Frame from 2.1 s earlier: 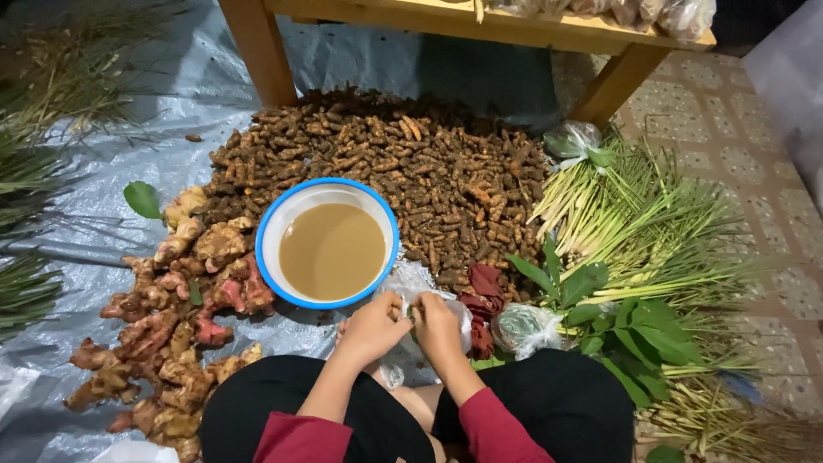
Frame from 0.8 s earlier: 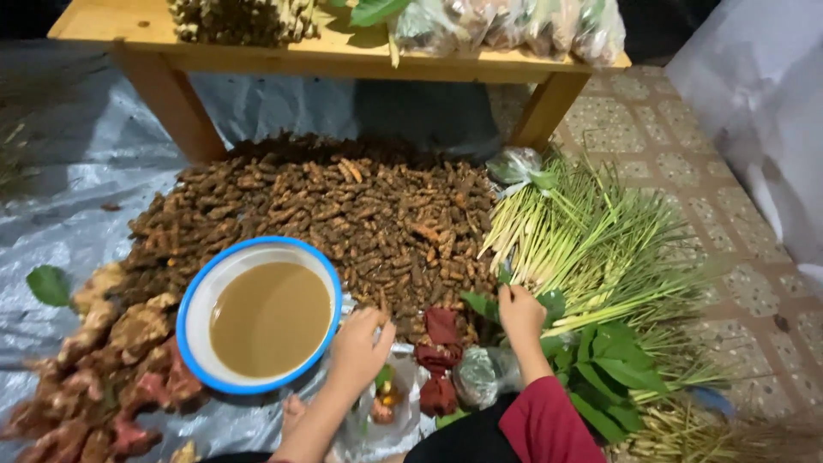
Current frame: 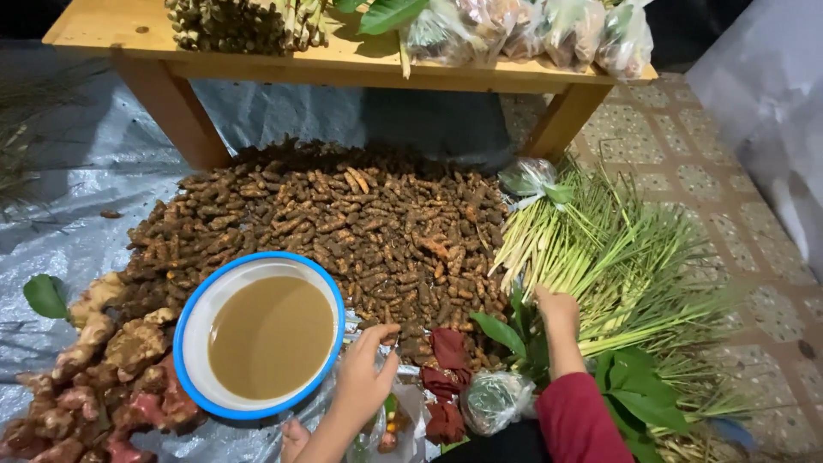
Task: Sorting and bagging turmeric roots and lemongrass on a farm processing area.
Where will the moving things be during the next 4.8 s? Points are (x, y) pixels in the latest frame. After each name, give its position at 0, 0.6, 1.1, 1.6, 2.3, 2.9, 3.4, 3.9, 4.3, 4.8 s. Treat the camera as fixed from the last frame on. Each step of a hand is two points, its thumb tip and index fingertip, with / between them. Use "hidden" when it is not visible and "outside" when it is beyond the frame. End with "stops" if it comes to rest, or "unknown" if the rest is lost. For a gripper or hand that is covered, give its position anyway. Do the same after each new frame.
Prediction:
lemongrass stalk: hidden (471, 293) (374, 309) (345, 303) (324, 287) (341, 291) (371, 279) (430, 295) (458, 319) (466, 323)
dark red cloth: (445, 422) (445, 422) (445, 422) (445, 422) (445, 422) (437, 424) (451, 388) (450, 354) stops
left hand: (390, 356)/(396, 326) (396, 373)/(413, 359) (389, 359)/(391, 354) (381, 357)/(379, 358) (351, 342)/(360, 336) (358, 342)/(353, 314) (371, 351)/(377, 332) (403, 379)/(421, 368) (410, 393)/(422, 380) (412, 396)/(419, 384)
right hand: (538, 288)/(544, 312) (460, 392)/(454, 387) (429, 431)/(427, 432) (401, 387)/(405, 377) (490, 359)/(495, 332) (432, 446)/(438, 399) (470, 387)/(460, 371) (490, 342)/(459, 335) (460, 352)/(452, 336) (455, 349)/(452, 342)

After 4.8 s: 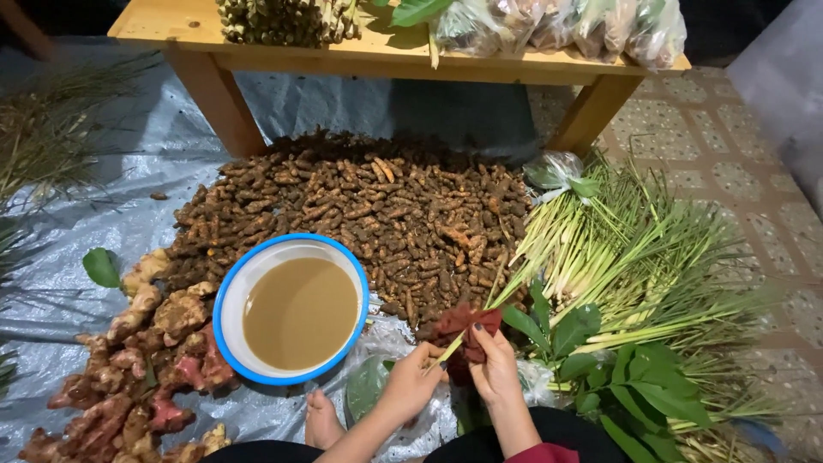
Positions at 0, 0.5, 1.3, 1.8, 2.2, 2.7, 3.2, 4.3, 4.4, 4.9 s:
lemongrass stalk: (490, 306) (493, 323) (485, 293) (498, 319) (490, 310) (486, 273) (385, 297) (298, 425) (299, 456) (342, 430)
dark red cloth: (472, 337) (502, 322) (483, 328) (499, 327) (477, 336) (461, 353) (454, 383) (464, 375) (456, 378) (452, 377)
left hand: (436, 372)/(444, 361) (437, 374)/(447, 363) (429, 358)/(440, 344) (429, 375)/(438, 372) (438, 378)/(446, 373) (421, 348)/(418, 329) (412, 334)/(423, 335) (360, 408)/(376, 408) (364, 435)/(379, 424) (377, 437)/(383, 423)
right hand: (479, 332)/(476, 325) (510, 321)/(507, 311) (496, 322)/(486, 314) (508, 318)/(504, 310) (487, 324)/(481, 320) (463, 353)/(458, 342) (451, 384)/(443, 373) (454, 377)/(466, 344) (441, 400)/(455, 350) (450, 398)/(441, 356)

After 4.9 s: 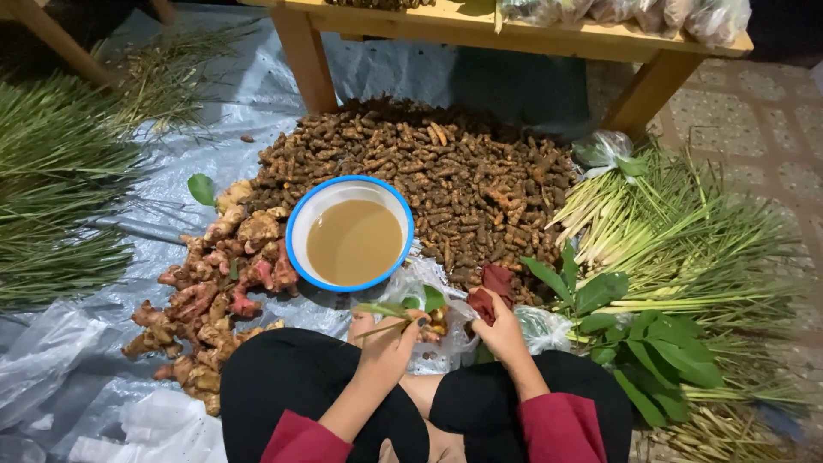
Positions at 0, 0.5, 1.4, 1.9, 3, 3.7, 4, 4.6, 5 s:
clear plastic bag with roots and leaves: (428, 332) (428, 332) (428, 332) (450, 326) (453, 321) (452, 313) (437, 332) stops
lemongrass stalk: (390, 318) (414, 294) (409, 260) (413, 255) (402, 263) (404, 258) stops
lemongrass stalk: hidden hidden hidden hidden hidden hidden (585, 239) (517, 225) (494, 202)
dark red cloth: (482, 305) (478, 309) (529, 296) (594, 287) hidden (585, 268) (542, 303) (489, 344) (510, 286)
left hand: (417, 327)/(422, 319) (421, 313)/(414, 330) (427, 296)/(416, 277) (445, 297)/(448, 279) (454, 311)/(456, 302) (452, 304)/(460, 296) (460, 301)/(471, 291) (481, 287)/(487, 289) (465, 281)/(472, 276)
right hand: (478, 325)/(474, 291) (469, 329)/(462, 294) (549, 284)/(547, 268) (633, 262)/(618, 262) (573, 234)/(583, 249) (596, 240)/(594, 246) (558, 277)/(550, 274) (492, 323)/(485, 315) (519, 314)/(519, 287)

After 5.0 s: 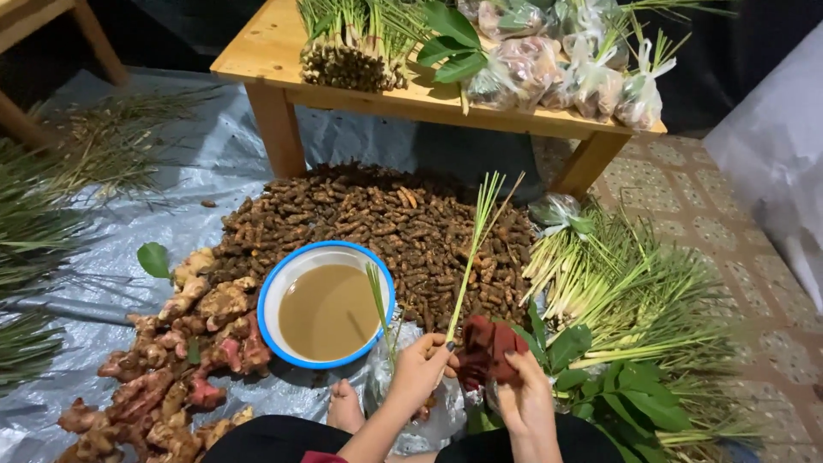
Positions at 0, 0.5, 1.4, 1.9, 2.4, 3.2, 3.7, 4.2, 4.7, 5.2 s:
lemongrass stalk: (468, 270) (487, 281) (501, 317) (500, 310) (498, 310) (510, 324) (499, 308) (499, 302) (499, 321) (514, 322)
dark red cloth: (491, 352) (466, 342) (492, 334) (490, 338) (474, 353) (509, 331) (494, 334) (467, 354) (493, 331) (527, 314)
left hand: (448, 349)/(453, 343) (451, 360)/(452, 358) (457, 376)/(461, 365) (456, 372)/(460, 379) (454, 377)/(458, 383) (450, 380)/(457, 395) (450, 368)/(460, 380) (448, 372)/(453, 387) (454, 376)/(461, 387) (458, 380)/(462, 385)
right hand: (503, 380)/(500, 353) (464, 345)/(464, 329) (503, 330)/(500, 319) (504, 338)/(496, 335) (480, 349)/(475, 338) (527, 320)/(520, 311) (507, 326)/(492, 316) (469, 352)/(464, 339) (505, 321)/(501, 310) (538, 305)/(538, 299)

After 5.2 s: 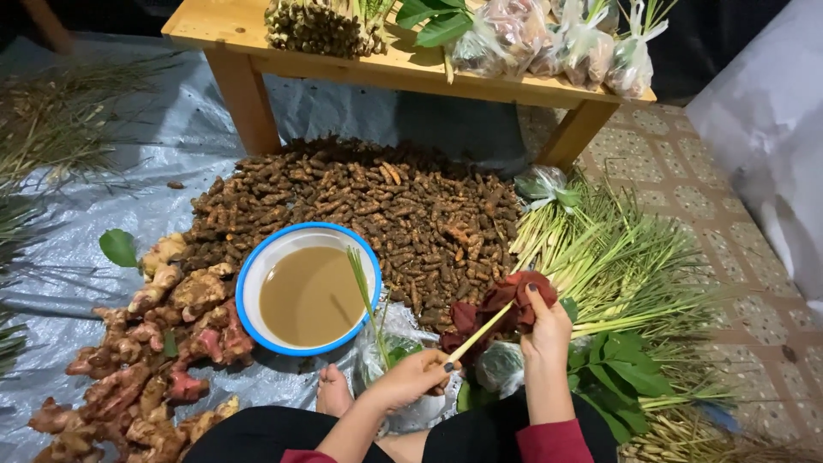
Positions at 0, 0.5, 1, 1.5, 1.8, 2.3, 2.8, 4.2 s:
lemongrass stalk: (509, 306) (499, 301) (491, 283) (497, 303) (499, 297) (481, 271) (447, 261) (372, 286)
dark red cloth: (522, 297) (497, 308) (465, 327) (499, 303) (505, 298) (516, 314) (461, 342) (464, 353)
left hand: (452, 368)/(456, 371) (443, 362)/(455, 371) (438, 354)/(449, 365) (438, 362)/(443, 373) (435, 354)/(440, 367) (431, 345)/(439, 356) (435, 358)/(435, 353) (417, 325)/(420, 320)
right hand: (533, 288)/(533, 281) (505, 300)/(504, 291) (469, 322)/(467, 311) (515, 291)/(515, 287) (523, 286)/(517, 277) (537, 307)/(532, 305) (464, 340)/(456, 332) (470, 349)/(461, 343)

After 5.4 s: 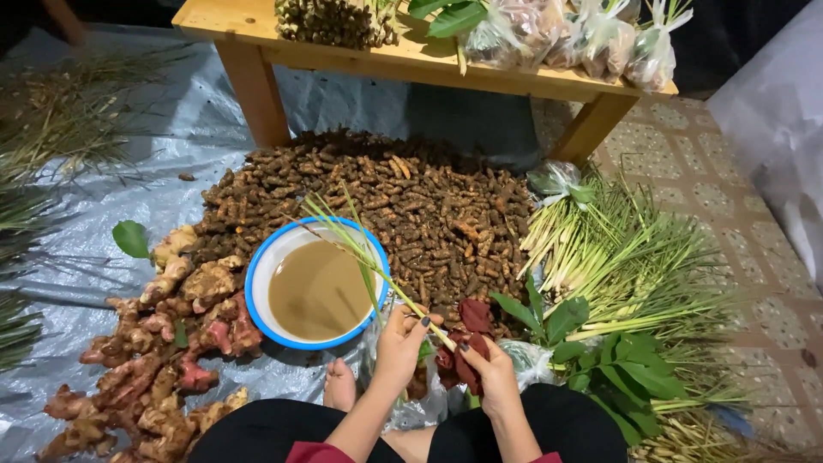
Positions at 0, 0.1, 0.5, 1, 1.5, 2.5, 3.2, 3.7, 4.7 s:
lemongrass stalk: (390, 280) (390, 282) (401, 281) (407, 273) (460, 294) (493, 356) (465, 336) (425, 304) (410, 281)
dark red cloth: (464, 361) (464, 359) (479, 347) (458, 352) (481, 346) (527, 314) (544, 326) (516, 338) (451, 365)
left hand: (426, 323)/(424, 311) (423, 320)/(422, 310) (429, 327)/(430, 316) (435, 336)/(437, 326) (444, 351)/(455, 338) (445, 398)/(460, 396) (425, 374)/(439, 371) (427, 349)/(430, 345) (425, 333)/(419, 326)
right hand: (466, 352)/(462, 338) (472, 347)/(468, 335) (489, 340)/(484, 329) (451, 356)/(451, 340) (499, 334)/(490, 333) (560, 299)/(551, 298) (576, 321)/(567, 318) (537, 332)/(530, 322) (445, 357)/(439, 340)

